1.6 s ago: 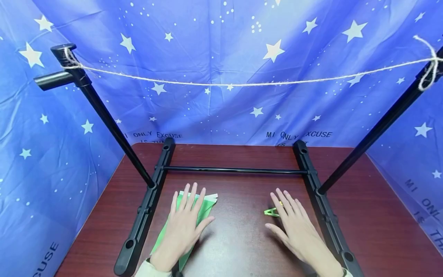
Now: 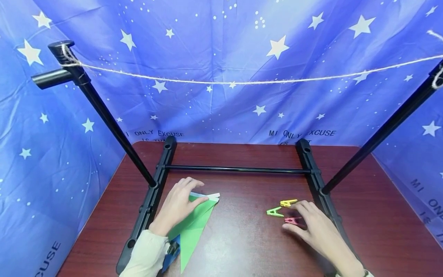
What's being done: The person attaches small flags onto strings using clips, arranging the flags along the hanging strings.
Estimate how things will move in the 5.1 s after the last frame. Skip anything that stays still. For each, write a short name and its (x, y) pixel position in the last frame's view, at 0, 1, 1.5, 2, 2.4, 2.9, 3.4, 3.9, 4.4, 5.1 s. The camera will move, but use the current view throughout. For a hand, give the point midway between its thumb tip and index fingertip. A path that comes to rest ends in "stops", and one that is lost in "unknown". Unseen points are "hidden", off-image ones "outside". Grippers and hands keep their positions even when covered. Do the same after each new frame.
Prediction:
red clothespin: (292, 221) (292, 221) (293, 221) (294, 222) (294, 223) (289, 219) (287, 215) (284, 210) (280, 204) (260, 193)
left hand: (208, 193) (201, 200) (199, 203) (198, 203) (198, 203) (198, 204) (196, 202) (194, 200) (194, 197) (195, 193)
right hand: (288, 220) (297, 227) (297, 228) (300, 228) (301, 228) (297, 224) (293, 219) (288, 210) (284, 206) (263, 194)

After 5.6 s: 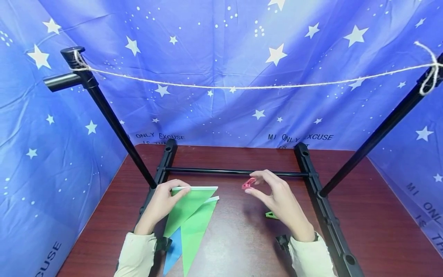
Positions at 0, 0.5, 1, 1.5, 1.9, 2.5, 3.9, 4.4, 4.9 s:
green pennant flag: (186, 205) (186, 199) (187, 192) (186, 184) (187, 171) (183, 165) (178, 145) (172, 138) (168, 128)
red clothespin: (248, 183) (242, 175) (234, 166) (225, 157) (218, 150) (210, 135) (194, 107) (191, 98) (183, 92)
left hand: (193, 191) (192, 186) (192, 180) (188, 171) (185, 164) (182, 155) (176, 131) (169, 122) (164, 110)
right hand: (251, 186) (243, 177) (234, 169) (226, 160) (219, 151) (210, 137) (193, 107) (192, 95) (184, 87)

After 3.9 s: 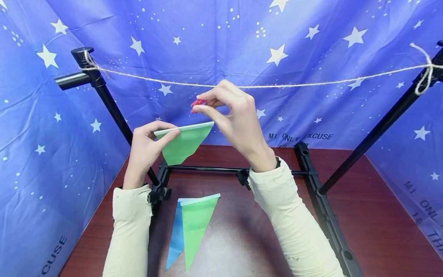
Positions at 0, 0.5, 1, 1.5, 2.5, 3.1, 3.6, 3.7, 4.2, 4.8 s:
green pennant flag: (182, 142) (176, 136) (173, 126) (167, 119) (165, 116) (163, 116) (163, 114) (162, 113) stops
red clothespin: (198, 105) (196, 97) (190, 91) (180, 81) (173, 83) (172, 86) (172, 90) (172, 90) (172, 84) (169, 82)
left hand: (180, 129) (174, 120) (168, 109) (163, 102) (160, 96) (158, 96) (155, 92) (155, 91) (153, 89) (151, 90)
right hand: (197, 105) (197, 94) (189, 86) (182, 75) (173, 73) (170, 79) (170, 83) (170, 84) (168, 86) (167, 79)

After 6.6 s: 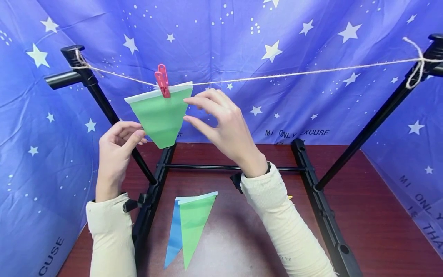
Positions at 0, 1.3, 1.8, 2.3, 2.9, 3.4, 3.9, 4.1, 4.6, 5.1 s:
left hand: (143, 129) (161, 151) (168, 159) (177, 166) (185, 172) (190, 179) (196, 186) (197, 188) (199, 194) (200, 196)
right hand: (187, 110) (219, 144) (229, 154) (235, 164) (247, 174) (255, 182) (266, 189) (270, 192) (274, 201) (276, 205)

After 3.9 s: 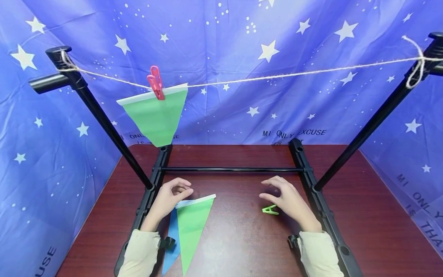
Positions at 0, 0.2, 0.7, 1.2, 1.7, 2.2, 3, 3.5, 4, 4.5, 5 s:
green pennant flag: (192, 225) (192, 225) (192, 225) (193, 224) (193, 224) (193, 223) (192, 223) (189, 222) (193, 218) (195, 215) (196, 209)
green clothespin: (270, 210) (270, 210) (270, 210) (270, 209) (269, 209) (269, 207) (269, 202) (268, 198) (268, 190) (268, 185) (270, 180)
left hand: (193, 189) (194, 191) (196, 197) (198, 199) (198, 201) (198, 203) (198, 202) (199, 200) (199, 196) (199, 194) (202, 190)
right hand: (264, 190) (268, 194) (273, 203) (275, 207) (276, 209) (275, 211) (275, 205) (273, 200) (273, 191) (275, 187) (276, 179)

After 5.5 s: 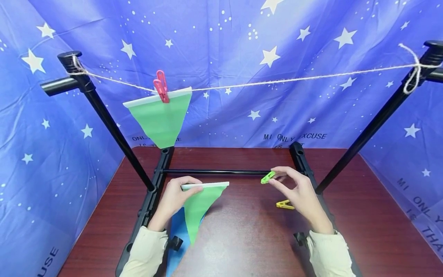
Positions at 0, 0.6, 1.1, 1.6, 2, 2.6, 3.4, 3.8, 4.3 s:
green pennant flag: (200, 202) (205, 193) (208, 186) (214, 176) (216, 170) (218, 160) (222, 152) (223, 142) (230, 135)
green clothespin: (269, 177) (266, 170) (264, 161) (264, 155) (262, 147) (261, 133) (259, 116) (258, 108) (256, 100)
left hand: (205, 187) (210, 179) (213, 173) (216, 168) (218, 161) (222, 150) (225, 139) (225, 129) (232, 121)
right hand: (275, 178) (271, 172) (269, 164) (270, 156) (268, 149) (268, 133) (267, 114) (265, 107) (264, 96)

